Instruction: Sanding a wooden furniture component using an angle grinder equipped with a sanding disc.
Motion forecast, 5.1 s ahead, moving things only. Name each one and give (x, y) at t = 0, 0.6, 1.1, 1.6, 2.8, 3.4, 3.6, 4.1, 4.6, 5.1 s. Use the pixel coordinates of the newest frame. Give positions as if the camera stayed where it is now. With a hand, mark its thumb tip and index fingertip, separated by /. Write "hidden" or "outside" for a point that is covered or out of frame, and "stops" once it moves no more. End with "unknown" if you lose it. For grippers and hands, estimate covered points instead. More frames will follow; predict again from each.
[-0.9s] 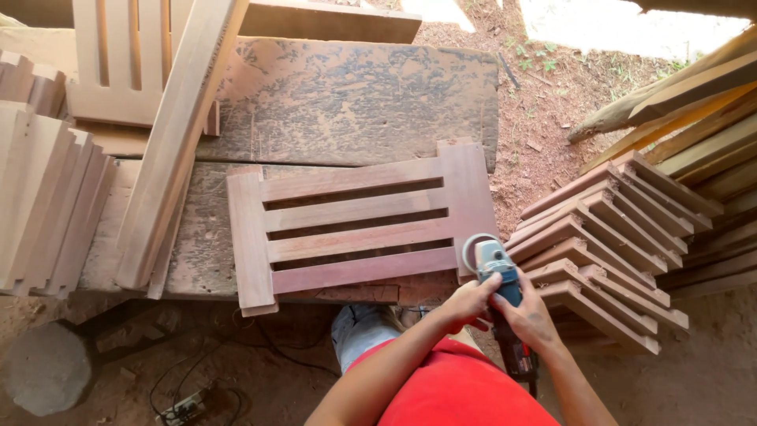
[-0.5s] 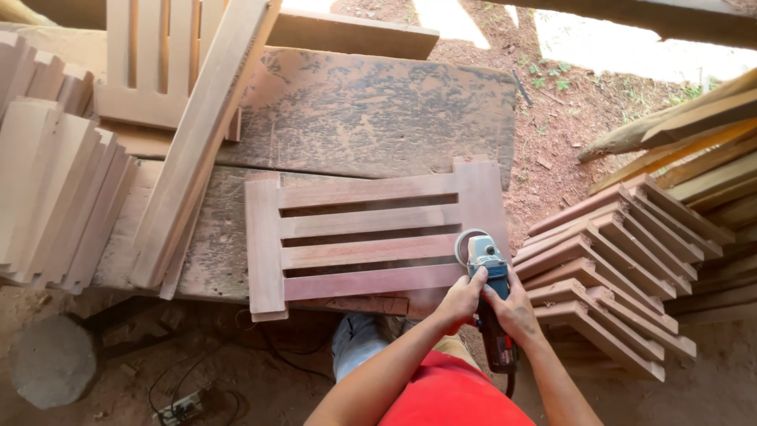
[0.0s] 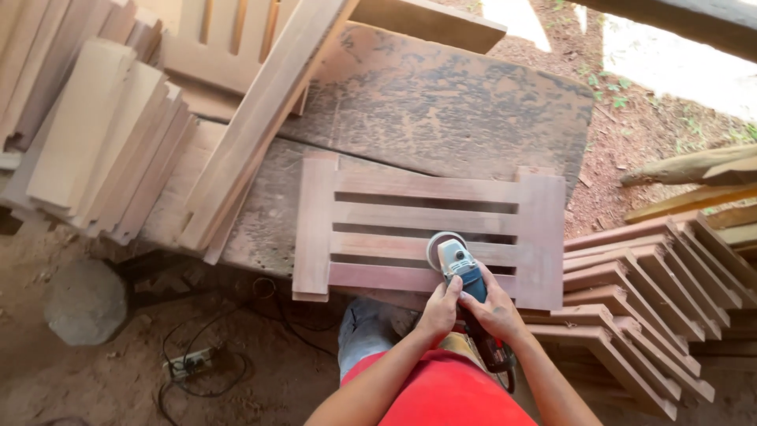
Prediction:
blue and silver angle grinder: (473, 289) (394, 275) (341, 272) (420, 280) (568, 319) (537, 308) (521, 303) (472, 294) (412, 286) (370, 277)
left hand: (466, 276)/(468, 291) (379, 260)/(391, 273) (324, 263)/(346, 267) (404, 267)/(419, 281) (566, 298)/(552, 315) (531, 288)/(523, 307) (511, 283)/(502, 300) (463, 273)/(466, 292) (400, 266)/(412, 286) (355, 263)/(372, 281)
right hand: (453, 293)/(468, 257) (361, 281)/(378, 242) (317, 281)/(336, 241) (398, 284)/(417, 248) (557, 312)/(571, 292) (522, 304)/(543, 277) (503, 298)/(526, 270) (450, 291)/(474, 258) (387, 287)/(413, 252) (342, 280)/(368, 244)

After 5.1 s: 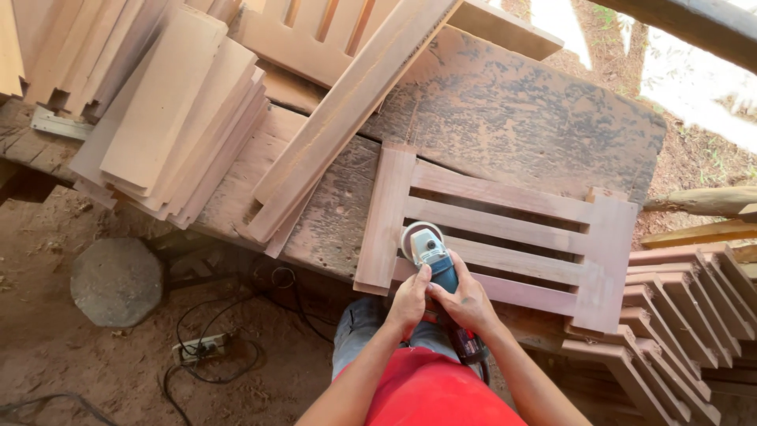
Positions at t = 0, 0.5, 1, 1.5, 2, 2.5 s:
blue and silver angle grinder: (444, 282) (443, 288) (517, 298) (541, 313) (576, 330) (616, 346)
left hand: (429, 266)/(438, 284) (423, 272)/(437, 287) (512, 277)/(509, 295) (531, 290)/(520, 301) (568, 307)/(551, 322) (621, 327)/(597, 340)
right hand: (422, 283)/(444, 247) (435, 292)/(452, 256) (501, 292)/(523, 262) (536, 308)/(554, 278) (571, 322)/(589, 295) (608, 342)/(616, 323)

